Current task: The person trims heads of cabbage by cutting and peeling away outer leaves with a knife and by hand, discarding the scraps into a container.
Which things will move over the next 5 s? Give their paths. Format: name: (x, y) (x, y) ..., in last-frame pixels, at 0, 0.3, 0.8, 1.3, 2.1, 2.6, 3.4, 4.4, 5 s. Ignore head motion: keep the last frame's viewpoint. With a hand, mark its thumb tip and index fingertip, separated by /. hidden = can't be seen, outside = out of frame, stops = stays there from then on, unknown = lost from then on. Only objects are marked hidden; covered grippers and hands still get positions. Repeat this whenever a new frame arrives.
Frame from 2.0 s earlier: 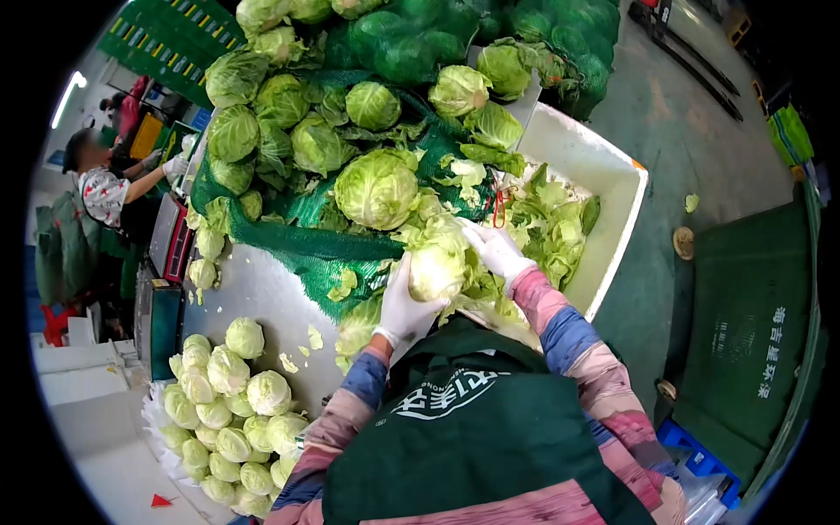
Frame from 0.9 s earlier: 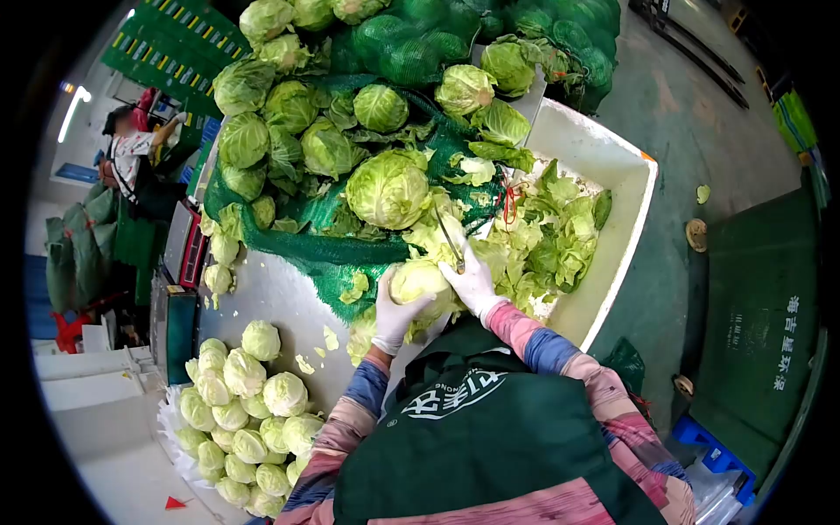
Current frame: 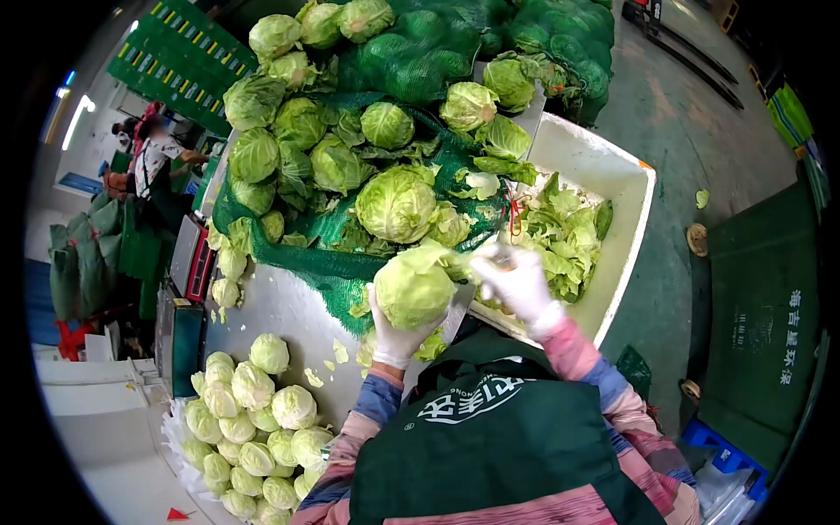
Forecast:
knife: (508, 226) (510, 225) (537, 209) (517, 276) (455, 256) (460, 226) (489, 253) (480, 265) (530, 213)
pale green cabbage: (412, 290) (416, 280) (397, 292) (255, 312) (236, 284) stops
large green cabbage: (396, 205) (396, 205) (396, 205) (396, 205) (398, 225) (447, 254) (459, 275) (454, 279) (452, 262)
left hand: (369, 289)/(409, 265) (379, 285)/(423, 269) (358, 299)/(404, 281) (243, 308)/(263, 294) (365, 238)/(360, 230) (472, 282)/(415, 229) (472, 310)/(428, 256) (463, 314)/(419, 252) (443, 274)/(422, 259)
right hand: (473, 267)/(471, 260) (497, 265)/(512, 206) (547, 240)/(557, 213) (519, 299)/(524, 280) (438, 229)/(439, 218) (466, 255)/(479, 226) (501, 260)/(501, 249) (493, 291)/(490, 263) (526, 240)/(538, 226)

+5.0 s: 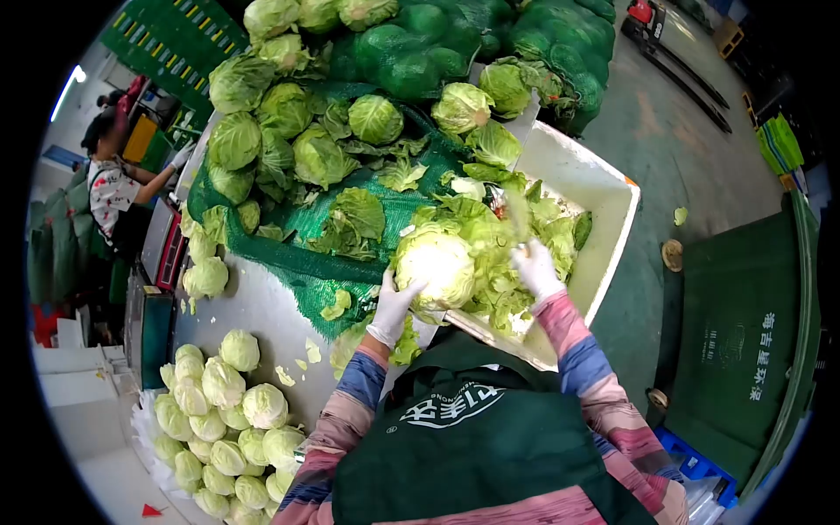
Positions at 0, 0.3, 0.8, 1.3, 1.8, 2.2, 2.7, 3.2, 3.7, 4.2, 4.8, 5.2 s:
knife: (516, 223) (498, 228) (464, 236) (490, 234) (512, 233) (452, 238) hidden hidden hidden hidden hidden hidden
large green cabbage: (434, 268) (444, 262) (444, 259) (448, 262) (452, 269) (444, 267) (427, 275) (441, 258) (430, 268) (451, 250) (460, 252) (437, 269)
left hand: (425, 281)/(402, 262) (448, 274)/(417, 257) (445, 265)/(410, 258) (450, 285)/(414, 265) (458, 291)/(414, 265) (451, 273)/(414, 244) (410, 295)/(373, 271) (457, 268)/(402, 251) (420, 283)/(374, 273) (467, 258)/(415, 240) (478, 275)/(424, 240) (449, 274)/(409, 264)
right hand: (510, 250)/(522, 236) (481, 275)/(487, 253) (472, 250)/(485, 236) (486, 225)/(498, 229) (503, 247)/(513, 241) (461, 253)/(468, 224) (462, 234)/(482, 237) (473, 248)/(505, 205) (484, 234)/(501, 237) (478, 241)/(479, 211) (471, 199)/(484, 200) (458, 248)/(478, 228)

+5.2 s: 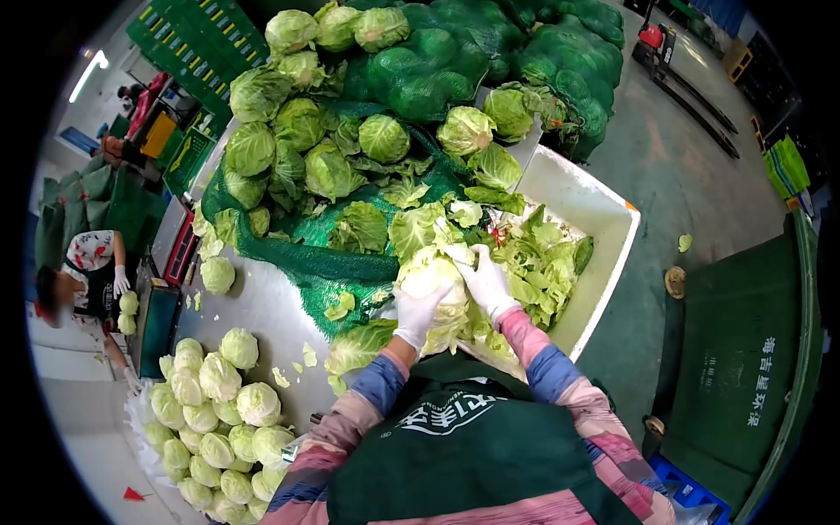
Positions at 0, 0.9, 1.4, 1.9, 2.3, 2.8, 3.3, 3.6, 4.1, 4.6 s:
knife: hidden (467, 241) (478, 245) (491, 250) (523, 247) (471, 288) (474, 287) (485, 275) hidden hidden
large green cabbage: (432, 283) (442, 295) (394, 287) (371, 287) (346, 289) (238, 295) (230, 267) stops
leafy green cabbage: (332, 172) (332, 172) (332, 172) (332, 172) (332, 172) (332, 172) (331, 170) (327, 182) (424, 262) (429, 279)
left hand: (443, 288)/(407, 278) (450, 319)/(417, 274) (359, 294)/(397, 281) (406, 321)/(391, 286) (378, 313)/(361, 290) (236, 290)/(264, 270) (323, 146)/(302, 181) (307, 171)/(302, 194) (391, 251)/(416, 254) (434, 299)/(413, 242)
right hand: (453, 265)/(474, 246) (459, 264)/(506, 235) (511, 282)/(548, 258) (474, 273)/(474, 256) (509, 274)/(516, 264) (470, 315)/(476, 304) (471, 311)/(480, 301) (477, 300)/(486, 287) (431, 262)/(451, 234) (498, 279)/(504, 267)

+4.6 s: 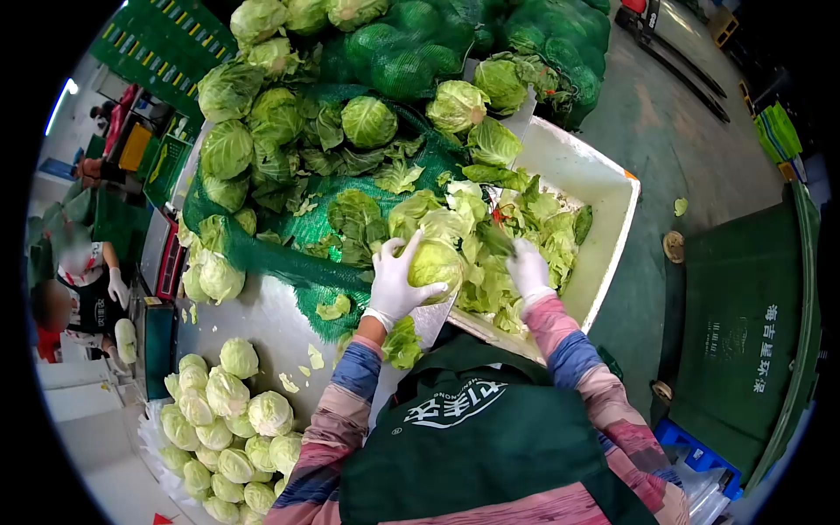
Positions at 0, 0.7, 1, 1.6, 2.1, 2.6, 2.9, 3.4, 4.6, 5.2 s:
knife: hidden (451, 262) (450, 256) hidden hidden hidden hidden (417, 271) (460, 233) (460, 223)
leafy green cabbage: (434, 269) (427, 269) (429, 269) (424, 287) (430, 285) (413, 291) (419, 281) (416, 285) (439, 257) (437, 270)
left hand: (442, 291)/(414, 232) (441, 284)/(403, 246) (440, 284)/(402, 249) (427, 290)/(394, 277) (438, 290)/(412, 263) (402, 306)/(388, 291) (416, 285)/(393, 288) (411, 293)/(391, 292) (463, 274)/(409, 243) (449, 300)/(399, 258)
right hand: (505, 261)/(510, 248) (458, 289)/(467, 283) (462, 267)/(465, 276) (467, 285)/(467, 248) (444, 277)/(444, 244) (474, 254)/(486, 244) (435, 282)/(452, 253) (433, 282)/(440, 249) (467, 254)/(474, 243) (459, 245)/(470, 241)

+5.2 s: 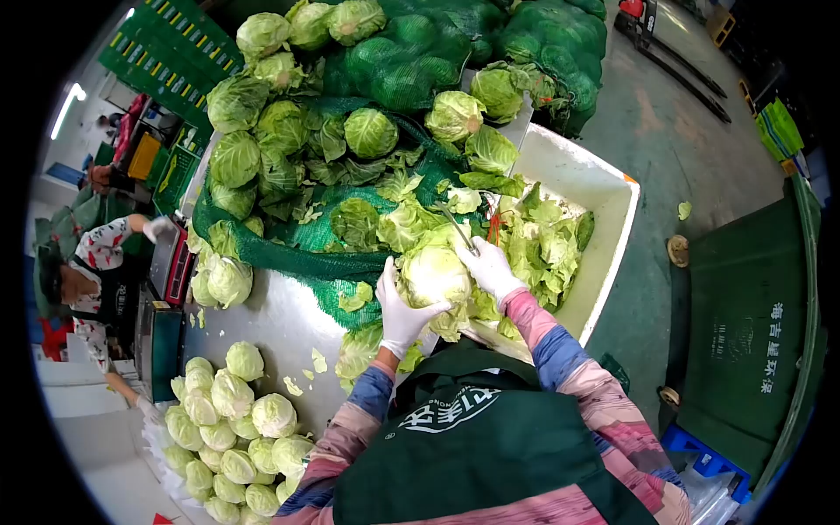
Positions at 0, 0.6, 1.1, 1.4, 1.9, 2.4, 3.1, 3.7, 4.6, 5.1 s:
knife: (458, 228) (460, 228) (462, 229) (463, 229) (461, 246) (442, 255) (403, 274) (482, 237) (494, 270) (495, 269)
leafy green cabbage: (436, 274) (449, 270) (435, 274) (434, 280) (418, 281) (385, 277) (384, 284) (338, 304) (183, 308) (183, 308)
left hand: (447, 302)/(398, 262) (469, 289)/(415, 248) (442, 297)/(413, 254) (437, 304)/(410, 262) (422, 293)/(388, 261) (351, 279)/(377, 261) (419, 309)/(381, 276) (356, 316)/(347, 290) (178, 252)/(183, 244) (248, 161)/(215, 154)
right hand: (456, 249)/(468, 246) (455, 239)/(467, 229) (454, 251)/(482, 225) (458, 255)/(472, 253) (444, 278)/(464, 259) (477, 260)/(501, 231) (419, 312)/(428, 254) (483, 275)/(487, 263) (492, 295)/(497, 290) (490, 288)/(496, 278)

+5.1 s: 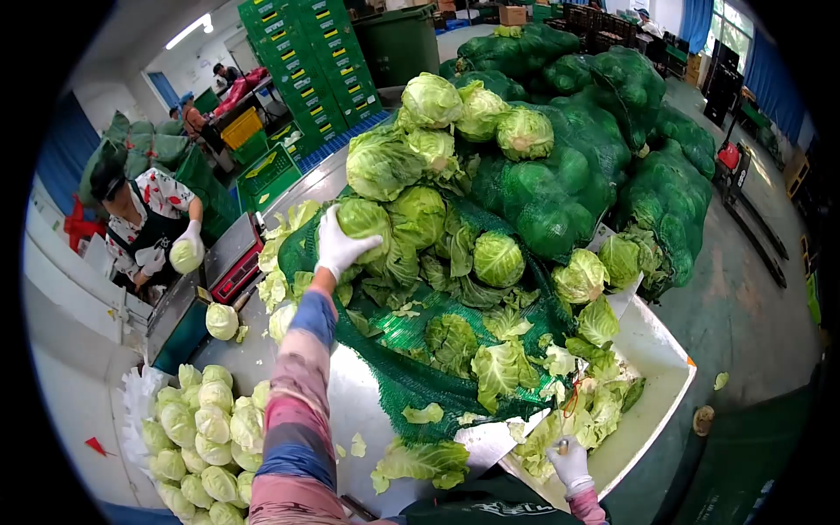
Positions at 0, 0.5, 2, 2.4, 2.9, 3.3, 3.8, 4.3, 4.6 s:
knife: (562, 430) (561, 407) hidden hidden hidden hidden hidden (559, 419) (519, 433)
round green cabbage: (362, 227) (518, 415) (508, 439) (519, 438) (516, 438) (496, 426) (509, 434) (496, 441) (511, 441)
left hand: (377, 240)/(340, 208) (523, 439)/(502, 394) (500, 457)/(492, 431) (520, 453)/(513, 417) (511, 454)/(508, 415) (497, 438)/(478, 415) (514, 456)/(492, 413) (495, 467)/(480, 421) (513, 466)/(496, 420)
right hand: (552, 446)/(558, 437) (554, 431)/(562, 424) (577, 437)/(588, 424) (551, 446)/(557, 429) (551, 428)/(546, 416) (563, 428)/(577, 413) (537, 423)/(541, 418) (549, 435)/(565, 418) (526, 447)/(540, 418)

